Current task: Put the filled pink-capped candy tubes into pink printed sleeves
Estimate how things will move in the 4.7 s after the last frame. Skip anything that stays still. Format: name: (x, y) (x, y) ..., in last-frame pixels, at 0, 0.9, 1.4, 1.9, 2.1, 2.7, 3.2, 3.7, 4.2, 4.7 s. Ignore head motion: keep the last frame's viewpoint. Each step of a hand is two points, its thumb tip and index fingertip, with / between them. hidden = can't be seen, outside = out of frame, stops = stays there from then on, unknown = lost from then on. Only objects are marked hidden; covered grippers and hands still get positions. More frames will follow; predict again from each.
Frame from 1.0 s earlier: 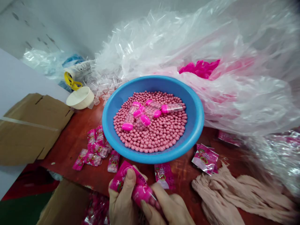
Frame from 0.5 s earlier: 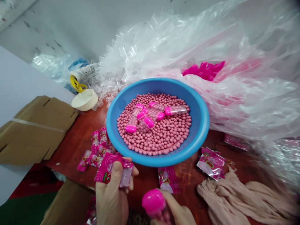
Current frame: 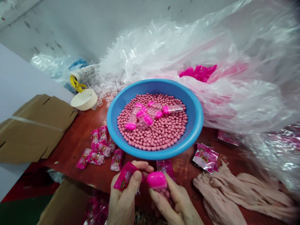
pink-capped candy tube: (159, 187) (179, 201) (229, 223) (246, 221) (254, 221) outside outside outside outside (269, 223)
pink printed sleeve: (127, 178) (144, 189) (162, 194) (207, 191) (215, 189) (198, 181) (244, 197) (216, 196) (211, 191) (199, 186)
beige cloth: (237, 193) (237, 193) (249, 197) (253, 197) (255, 197) (245, 200) (251, 200) (249, 195) stops
left hand: (141, 170)/(145, 167) (144, 178)/(153, 169) (168, 187)/(167, 188) (212, 185)/(211, 182) (224, 193)/(217, 184) (199, 174)/(204, 178) (219, 197)/(231, 196) (230, 197)/(228, 196) (214, 181)/(215, 183) (194, 170)/(185, 176)
right hand: (152, 191)/(151, 177) (153, 192)/(153, 189) (210, 210)/(204, 188) unknown

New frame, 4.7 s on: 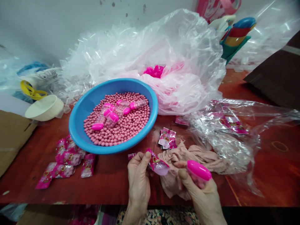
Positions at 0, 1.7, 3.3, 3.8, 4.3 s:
pink-capped candy tube: (198, 174) (176, 190) (169, 180) (168, 178) (168, 175)
pink printed sleeve: (157, 164) (161, 167) (168, 158) (165, 156) (162, 157)
left hand: (152, 151)/(148, 160) (152, 154)/(148, 161) (168, 163)/(171, 170) (166, 163)/(169, 166) (163, 164)/(171, 165)
right hand: (175, 168)/(174, 168) (176, 166)/(169, 190) (175, 171)/(162, 171) unknown

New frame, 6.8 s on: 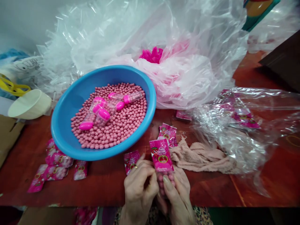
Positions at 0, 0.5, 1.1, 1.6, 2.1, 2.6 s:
pink-capped candy tube: (165, 177) (157, 177) (155, 178) (153, 177) (152, 173) (149, 173)
pink printed sleeve: (161, 156) (152, 162) (149, 158) (147, 162) (148, 163) (145, 163)
left hand: (154, 171)/(161, 181) (162, 171)/(166, 170) (153, 163)/(155, 174) (148, 168)/(153, 175) (146, 169)/(155, 169) (148, 167)/(158, 171)
right hand: (164, 174)/(163, 175) (155, 185)/(145, 175) (156, 188)/(151, 179) unknown

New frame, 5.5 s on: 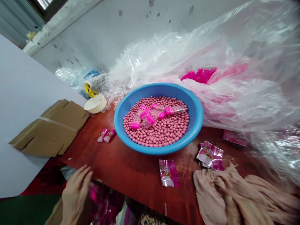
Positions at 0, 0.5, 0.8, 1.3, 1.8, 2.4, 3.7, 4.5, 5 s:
beige cloth: hidden hidden hidden (251, 198) (252, 198) (243, 195) stops
pink printed sleeve: (168, 173) (168, 173) (168, 173) (168, 173) (168, 173) (169, 171) (170, 176) (168, 178) (171, 184)
left hand: (91, 174)/(91, 168) (110, 136)/(108, 130) unknown

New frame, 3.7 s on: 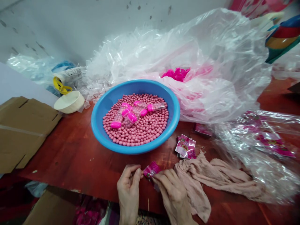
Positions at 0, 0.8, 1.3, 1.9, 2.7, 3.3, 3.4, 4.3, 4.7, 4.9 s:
pink printed sleeve: (151, 171) (149, 175) (152, 180) (151, 177) (148, 189) (136, 196) (131, 196) (104, 157) (99, 153) (99, 152)
pink printed sleeve: hidden (156, 169) (157, 170) (156, 169) (154, 175) stops
pink-capped candy tube: (156, 108) (156, 108) (156, 108) (156, 108) (156, 108) (156, 108) (156, 108) (158, 112) (145, 115) (144, 120)
left hand: (139, 169)/(141, 168) (151, 168)/(154, 171) (155, 176)/(153, 179) (146, 172)/(147, 179) (141, 178)/(143, 188) (136, 188)/(134, 189) (126, 185)/(124, 184) (97, 149)/(95, 151) (93, 145)/(91, 148) (92, 144)/(90, 148)
right hand: (158, 176)/(152, 177) (155, 190)/(152, 176) (161, 184)/(156, 188) (158, 182)/(154, 178) (159, 187)/(152, 189) (145, 204)/(144, 206) (149, 201)/(142, 184) (154, 121)/(151, 116) (140, 121)/(138, 115) (140, 125)/(141, 117)

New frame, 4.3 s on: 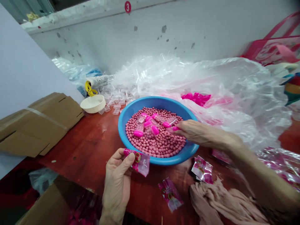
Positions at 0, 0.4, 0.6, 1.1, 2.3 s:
pink printed sleeve: (137, 161) (133, 157) (131, 155) (138, 156) (149, 154)
pink-capped candy tube: (177, 129) (163, 129) (161, 133) (165, 138) (171, 165)
left hand: (134, 153)/(130, 154) (131, 149)/(127, 151) (128, 147)/(125, 150) (135, 148)/(131, 150) (146, 147)/(140, 149)
right hand: (173, 137)/(170, 132) (158, 134)/(157, 128) (159, 138)/(160, 131) (161, 141)/(165, 142) (176, 160)/(171, 170)

